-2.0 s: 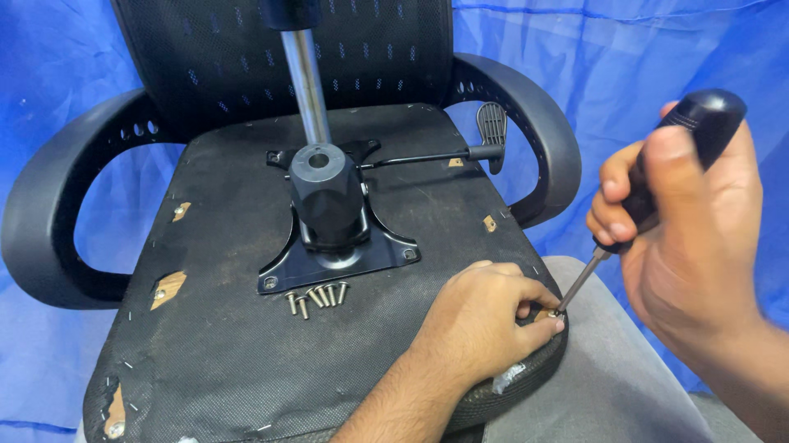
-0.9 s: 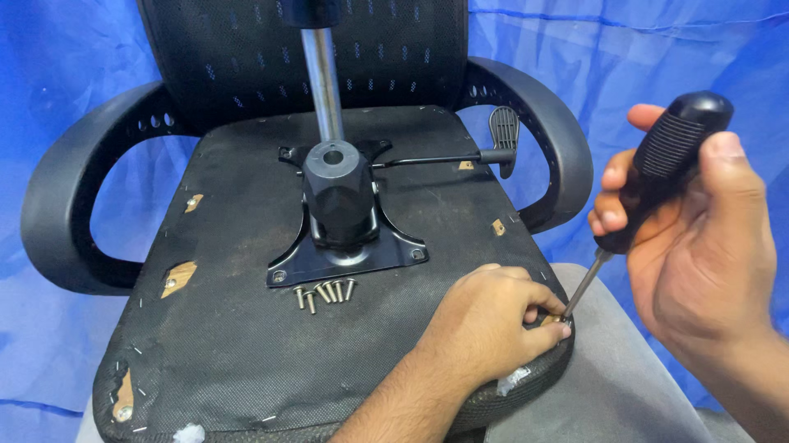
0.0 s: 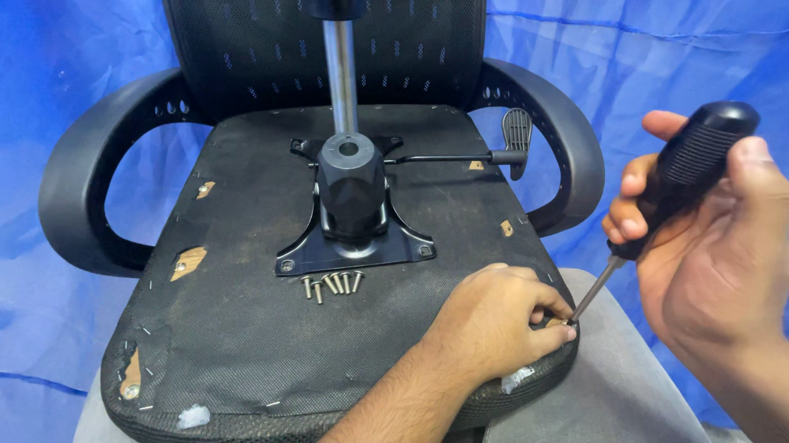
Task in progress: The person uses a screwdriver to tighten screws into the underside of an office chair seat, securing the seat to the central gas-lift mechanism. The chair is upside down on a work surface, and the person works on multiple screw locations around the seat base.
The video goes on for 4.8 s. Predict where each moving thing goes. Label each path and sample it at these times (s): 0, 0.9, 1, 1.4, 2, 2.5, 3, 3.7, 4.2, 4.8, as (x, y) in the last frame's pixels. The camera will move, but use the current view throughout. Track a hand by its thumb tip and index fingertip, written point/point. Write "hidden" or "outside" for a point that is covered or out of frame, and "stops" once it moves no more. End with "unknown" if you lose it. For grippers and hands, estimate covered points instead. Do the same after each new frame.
black-handled screwdriver: (653, 212) (659, 211) (650, 210) (651, 215) (648, 217) (650, 224) (661, 227) (674, 228) (680, 222) (677, 219)
right hand: (747, 146)/(662, 139) (756, 141)/(672, 119) (721, 141)/(679, 130) (726, 141)/(672, 125) (669, 158)/(666, 138) (667, 165)/(670, 146) (699, 154)/(675, 143) (714, 142)/(692, 146) (717, 146)/(685, 138) outside/(695, 117)

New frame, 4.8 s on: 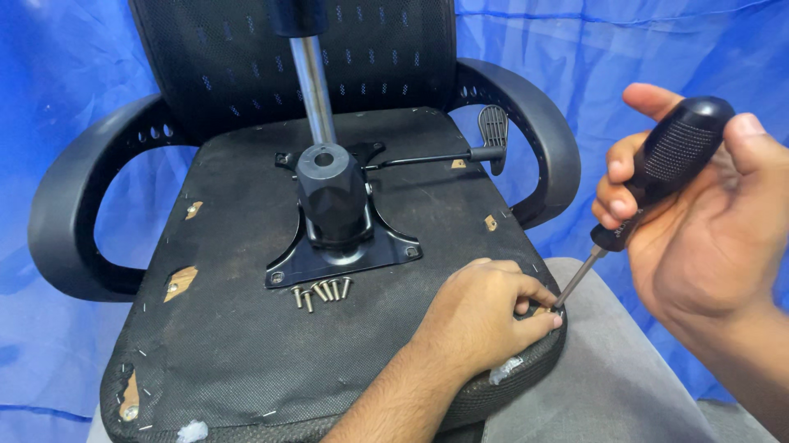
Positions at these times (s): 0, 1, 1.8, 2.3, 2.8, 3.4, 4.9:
right hand: (750, 110)/(647, 99) (696, 117)/(629, 100) (645, 128)/(636, 121) (683, 116)/(634, 126) (744, 118)/(657, 129) (730, 119)/(651, 118) (721, 111)/(663, 100)

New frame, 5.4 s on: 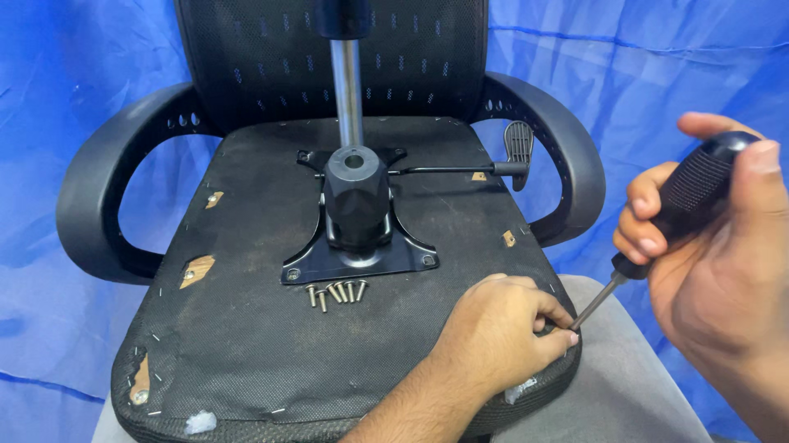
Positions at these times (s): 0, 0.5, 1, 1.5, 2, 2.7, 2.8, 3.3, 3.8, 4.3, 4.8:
right hand: (745, 154)/(691, 149) (764, 146)/(685, 140) (779, 149)/(687, 115) (748, 146)/(690, 142) (754, 151)/(700, 147) (728, 163)/(681, 122) (686, 171)/(688, 135) (699, 161)/(704, 138) (729, 169)/(697, 142) (735, 172)/(682, 162) (719, 166)/(694, 160)

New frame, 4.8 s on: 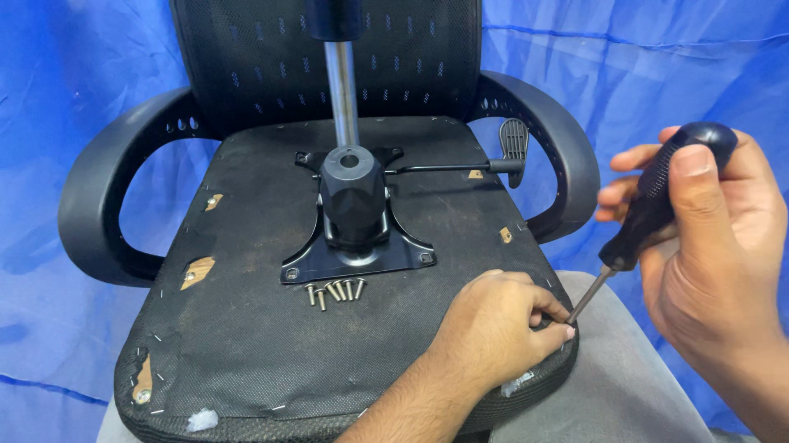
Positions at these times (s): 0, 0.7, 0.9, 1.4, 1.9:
black-handled screwdriver: (644, 220) (653, 231) (660, 225) (663, 225) (670, 230)
right hand: (698, 154)/(677, 150) (669, 162)/(701, 144) (759, 159)/(669, 128) (764, 156)/(676, 149) (703, 164)/(686, 143)

